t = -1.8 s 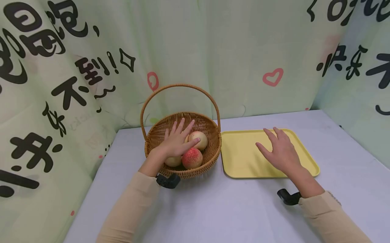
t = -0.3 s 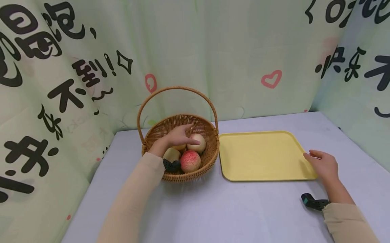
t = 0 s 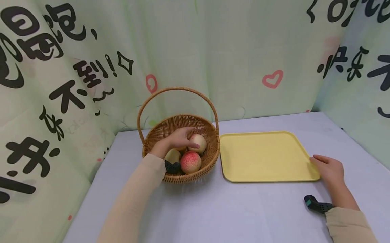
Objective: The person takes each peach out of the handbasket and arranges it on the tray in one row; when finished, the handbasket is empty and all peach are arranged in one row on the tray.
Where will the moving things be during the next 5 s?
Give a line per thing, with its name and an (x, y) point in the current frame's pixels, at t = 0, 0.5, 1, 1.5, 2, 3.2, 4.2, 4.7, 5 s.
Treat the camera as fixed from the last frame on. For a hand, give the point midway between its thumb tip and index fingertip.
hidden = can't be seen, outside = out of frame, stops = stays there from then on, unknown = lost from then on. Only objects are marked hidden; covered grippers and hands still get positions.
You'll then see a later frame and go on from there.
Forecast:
cream peach with red speckled blush: (197, 144) (197, 144) (198, 144) (198, 144) (199, 139) (239, 148) (247, 152) (247, 156) (249, 157)
left hand: (203, 136) (205, 139) (205, 140) (205, 145) (206, 141) (245, 149) (253, 151) (254, 154) (255, 157)

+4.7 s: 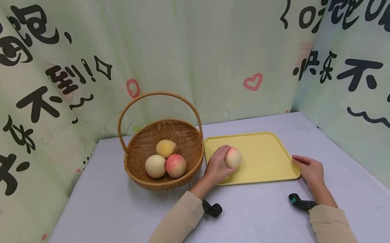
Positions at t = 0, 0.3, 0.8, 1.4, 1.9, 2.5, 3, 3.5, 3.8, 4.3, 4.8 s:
cream peach with red speckled blush: (232, 158) (233, 159) (234, 162) (235, 164) (234, 164) (241, 161) (249, 157) (254, 157) (260, 155) (266, 153) (269, 151)
left hand: (238, 156) (240, 159) (242, 161) (242, 162) (239, 162) (246, 159) (254, 156) (258, 155) (262, 153) (268, 151) (271, 149)

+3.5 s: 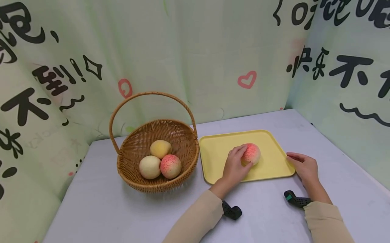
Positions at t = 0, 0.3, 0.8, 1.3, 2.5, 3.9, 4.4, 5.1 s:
cream peach with red speckled blush: (250, 155) (255, 153) (261, 150) (264, 148) (269, 146) stops
left hand: (254, 153) (257, 151) (263, 149) (266, 147) (272, 145) (258, 138) (243, 138) (203, 128)

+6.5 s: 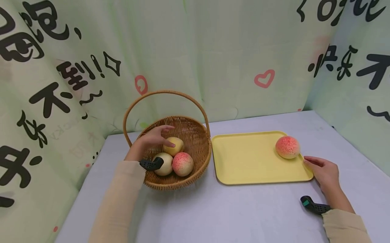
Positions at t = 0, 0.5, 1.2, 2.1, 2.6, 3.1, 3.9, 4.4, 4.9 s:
yellow peach with pink tip: (174, 146) (174, 146) (172, 146) (177, 140) (183, 132) (187, 127) (214, 137) (237, 147) (249, 156)
left hand: (180, 136) (178, 142) (180, 143) (187, 138) (192, 130) (195, 125) (223, 137) (245, 147) (257, 156)

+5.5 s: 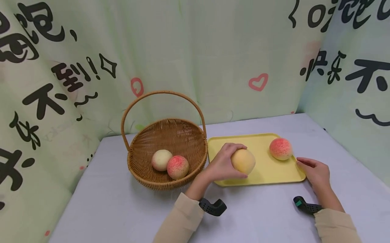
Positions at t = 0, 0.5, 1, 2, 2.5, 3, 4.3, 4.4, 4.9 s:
yellow peach with pink tip: (243, 161) (240, 163) (238, 166) (242, 167) (246, 164) (252, 158) (260, 152) stops
left hand: (251, 161) (248, 163) (245, 165) (248, 165) (251, 161) (257, 156) (265, 150) stops

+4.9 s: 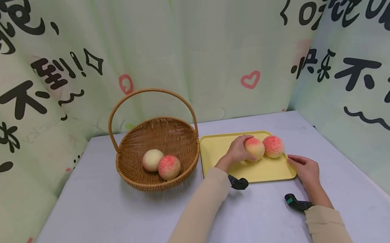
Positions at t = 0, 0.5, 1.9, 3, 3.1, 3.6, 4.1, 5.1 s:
left hand: (259, 147) (261, 147) (232, 136) (177, 150) (177, 152) (177, 161) (178, 165) (182, 168)

